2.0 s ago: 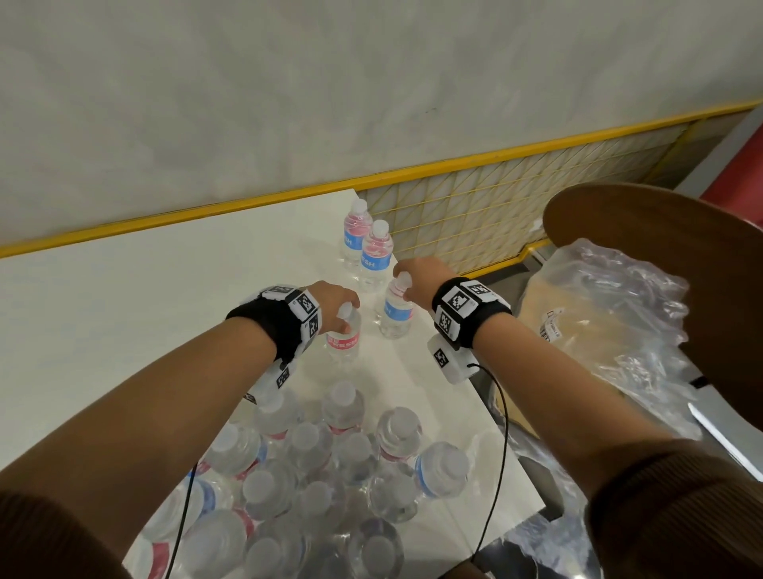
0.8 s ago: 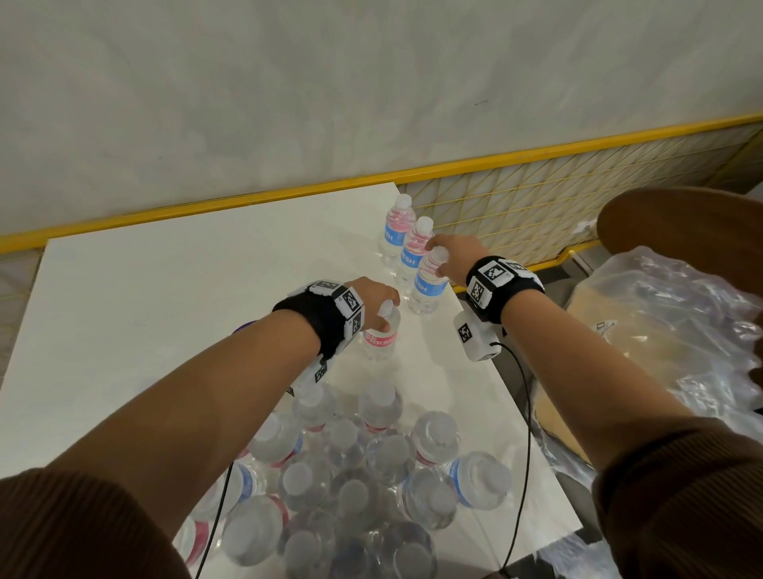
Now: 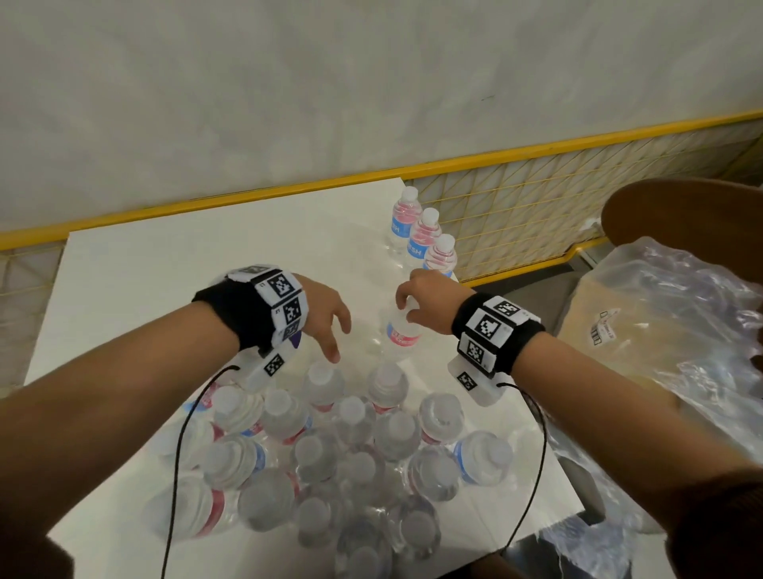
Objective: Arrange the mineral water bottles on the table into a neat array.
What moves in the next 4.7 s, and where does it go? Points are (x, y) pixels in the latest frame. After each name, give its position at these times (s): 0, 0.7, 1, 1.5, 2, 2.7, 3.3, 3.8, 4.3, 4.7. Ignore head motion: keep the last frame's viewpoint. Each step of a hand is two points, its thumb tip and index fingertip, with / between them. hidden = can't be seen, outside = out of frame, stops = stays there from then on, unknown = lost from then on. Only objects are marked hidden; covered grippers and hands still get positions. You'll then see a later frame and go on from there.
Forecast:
small water bottle with blue and pink label: (403, 327) (454, 309) (458, 304) (452, 298) (450, 299) (453, 293) stops
small water bottle with blue and pink label: (386, 386) (386, 386) (386, 386) (386, 386) (386, 386) (430, 375) (476, 355) (475, 334) (469, 327) (468, 326)
small water bottle with blue and pink label: (323, 386) (323, 386) (323, 386) (323, 386) (323, 386) (344, 369) (397, 338) stops
left hand: (344, 357)/(349, 326) (336, 381)/(345, 371) (336, 380)/(345, 370) (337, 380)/(346, 372) (338, 381)/(345, 380) (355, 354)/(355, 351) (396, 328)/(416, 319) stops
right hand: (408, 314)/(400, 302) (461, 288)/(460, 275) (470, 289)/(462, 262) (466, 283)/(461, 265) (447, 284)/(451, 249) (440, 365)/(429, 343) (488, 347)/(475, 319) (487, 324)/(481, 300) (489, 315)/(474, 290) (492, 312)/(471, 289)

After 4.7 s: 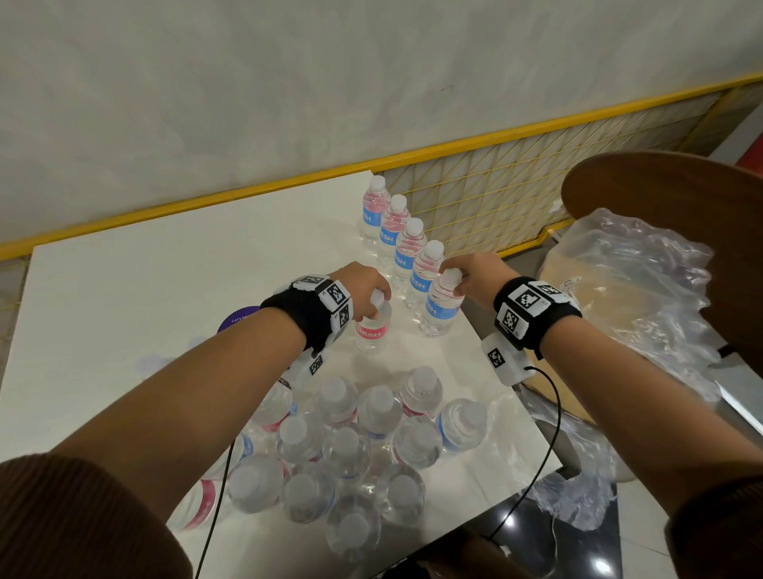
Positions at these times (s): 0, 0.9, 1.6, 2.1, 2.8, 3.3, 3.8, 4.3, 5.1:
small water bottle with blue and pink label: (373, 321) (373, 320) (426, 343) (455, 348) (462, 337) stops
small water bottle with blue and pink label: (420, 392) (420, 392) (420, 392) (417, 390) (380, 332) (377, 323) (345, 246) (356, 236) (351, 229)
small water bottle with blue and pink label: (460, 425) (460, 425) (460, 425) (460, 425) (460, 425) (460, 425) (457, 424) (456, 426) (382, 312)
left hand: (373, 310)/(387, 298) (375, 311)/(388, 298) (429, 340)/(416, 322) (425, 387)/(431, 369) (385, 315)/(383, 305) (375, 316)/(385, 304) (350, 233)/(345, 218) (355, 201)/(352, 199) (346, 207)/(341, 207)
right hand: (462, 288)/(442, 269) (455, 292)/(446, 268) (428, 336)/(426, 321) (460, 335)/(456, 314) (472, 324)/(461, 306) (466, 320)/(458, 289) (445, 402)/(448, 390) (456, 431)/(451, 407) (378, 291)/(378, 281)

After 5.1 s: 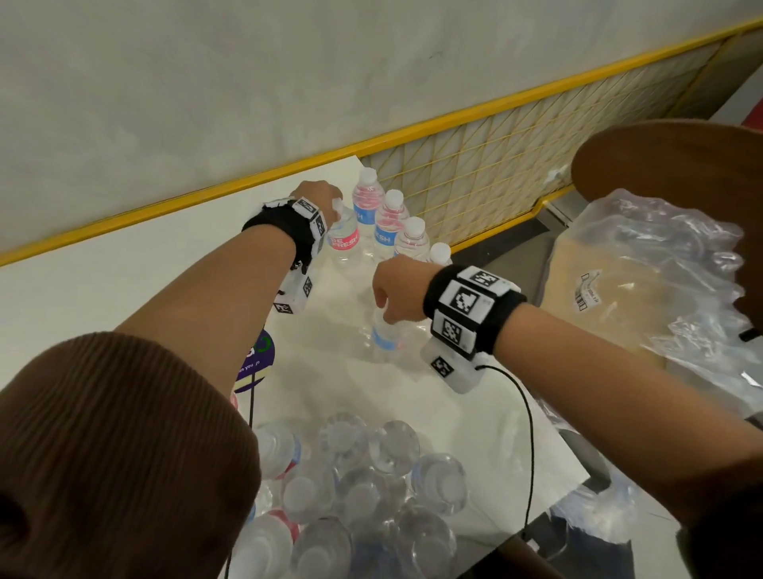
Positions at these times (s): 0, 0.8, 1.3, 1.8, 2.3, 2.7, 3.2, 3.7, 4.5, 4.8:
small water bottle with blue and pink label: (342, 233) (340, 228) (334, 219) (336, 223) (340, 224) (340, 224) (338, 222) (339, 223) (338, 213) (338, 209)
small water bottle with blue and pink label: (386, 331) (366, 258) (353, 248) (352, 243) (351, 241) (349, 240) (345, 235) (346, 236) (331, 242) (331, 242)
left hand: (335, 208)/(329, 209) (343, 204)/(329, 201) (336, 196)/(326, 181) (335, 191)/(337, 184) (334, 198)/(341, 182) (336, 199)/(340, 185) (332, 197)/(340, 188) (334, 195)/(340, 186) (347, 233)/(348, 203) (351, 397)/(374, 387)
right hand: (382, 310)/(380, 296) (377, 236)/(361, 227) (368, 225)/(350, 214) (362, 227)/(352, 214) (368, 219)/(360, 211) (367, 222)/(366, 213) (364, 218)/(362, 212) (365, 219)/(360, 208) (363, 304)/(354, 288) (391, 424)/(391, 419)

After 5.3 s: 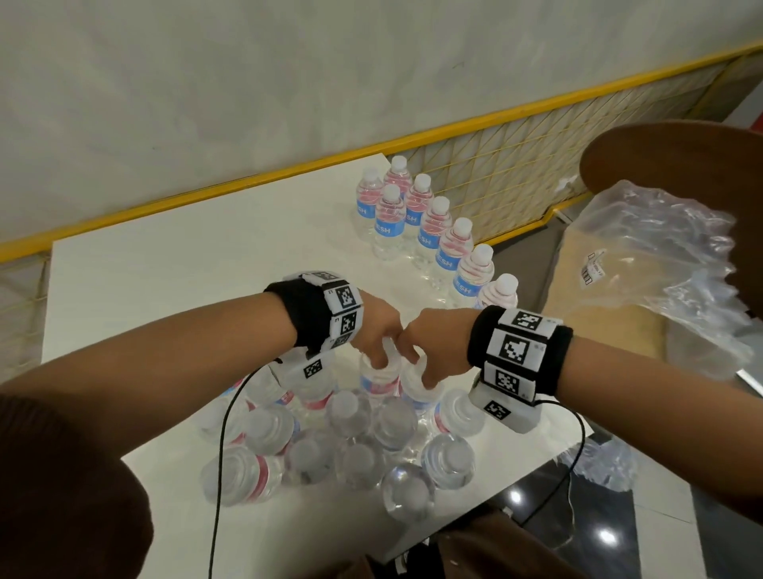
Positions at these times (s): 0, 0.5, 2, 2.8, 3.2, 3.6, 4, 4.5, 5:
small water bottle with blue and pink label: (379, 370) (375, 281) (395, 243) (399, 239) (399, 240) (401, 242) (402, 240) (402, 239) (406, 229)
small water bottle with blue and pink label: (418, 381) (414, 300) (415, 262) (419, 256) (419, 253) (420, 252) (420, 252) (419, 250) (430, 253)
left hand: (384, 367)/(402, 352) (383, 267)/(378, 253) (401, 220)/(402, 219) (403, 209)/(415, 197) (409, 217)/(413, 202) (411, 217)/(413, 202) (411, 215)/(412, 201) (412, 217)/(415, 199) (418, 249)/(424, 235)
right hand: (421, 383)/(412, 360) (421, 278)/(408, 266) (420, 241)/(428, 233) (428, 237)/(428, 231) (442, 239)/(436, 223) (436, 249)/(441, 238) (431, 244)/(431, 234) (429, 244)/(426, 224) (432, 294)/(427, 277)

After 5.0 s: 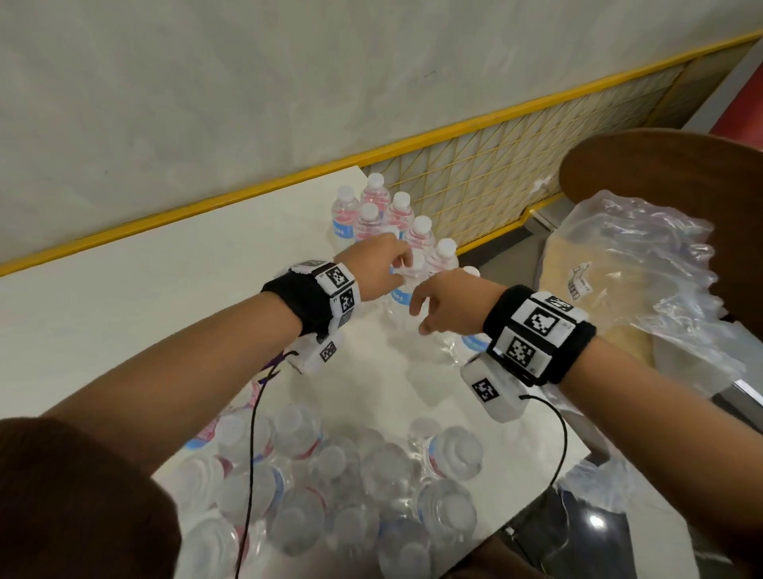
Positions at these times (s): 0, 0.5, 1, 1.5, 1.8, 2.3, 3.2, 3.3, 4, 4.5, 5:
small water bottle with blue and pink label: (387, 470) (387, 470) (400, 417) (415, 348) (420, 344) (424, 337) stops
small water bottle with blue and pink label: (453, 454) (453, 454) (452, 421) (455, 369) (452, 374) (452, 365) (445, 352) (446, 351) (444, 347) (439, 342) (439, 342)
left hand: (401, 276)/(406, 260) (415, 500)/(427, 448) (403, 422)/(419, 381) (421, 335)/(428, 313) (432, 331)/(433, 306) (439, 317)/(436, 295) (439, 301)/(438, 286) (438, 299)/(437, 283) (434, 295)/(441, 277) (412, 348)/(411, 318) (343, 497)/(367, 449)
right hand: (419, 326)/(412, 307) (444, 473)/(452, 435) (462, 417)/(454, 394) (478, 360)/(465, 342) (458, 372)/(465, 339) (463, 361)/(457, 329) (462, 338)/(458, 313) (462, 338)/(458, 311) (461, 329)/(454, 303) (443, 389)/(439, 359) (426, 541)/(438, 492)

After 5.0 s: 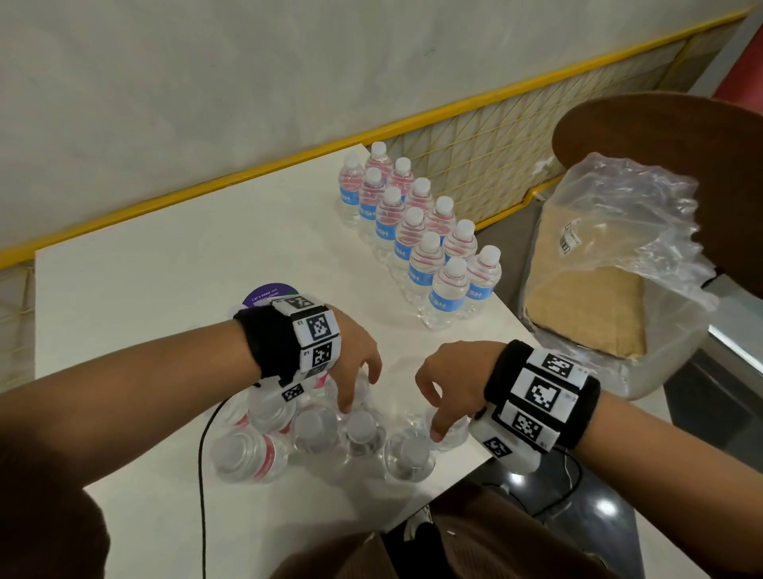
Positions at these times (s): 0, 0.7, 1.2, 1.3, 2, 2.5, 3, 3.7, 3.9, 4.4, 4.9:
small water bottle with blue and pink label: (349, 392) (355, 313) (327, 261) (326, 253) (323, 219) (326, 208) (325, 203) (328, 194) (327, 192) (331, 187) (332, 188)
small water bottle with blue and pink label: (447, 430) (397, 328) (377, 278) (372, 267) (365, 240) (356, 225) (347, 217) (344, 214) stops
left hand: (355, 406)/(375, 376) (362, 301)/(365, 281) (338, 239)/(324, 233) (337, 227)/(315, 224) (324, 195)/(321, 183) (327, 183)/(327, 180) (325, 183)/(327, 176) (323, 188)/(327, 168) (321, 189)/(325, 161) (325, 196)/(327, 152) (323, 193)/(337, 148)
right hand: (426, 435)/(437, 403) (389, 308)/(384, 294) (377, 252)/(367, 248) (370, 239)/(360, 236) (358, 214)/(362, 206) (355, 194)/(349, 195) (351, 192)/(344, 201) (349, 195)/(341, 185) (348, 192)/(340, 184) (363, 199)/(361, 183) (357, 209)/(360, 190)

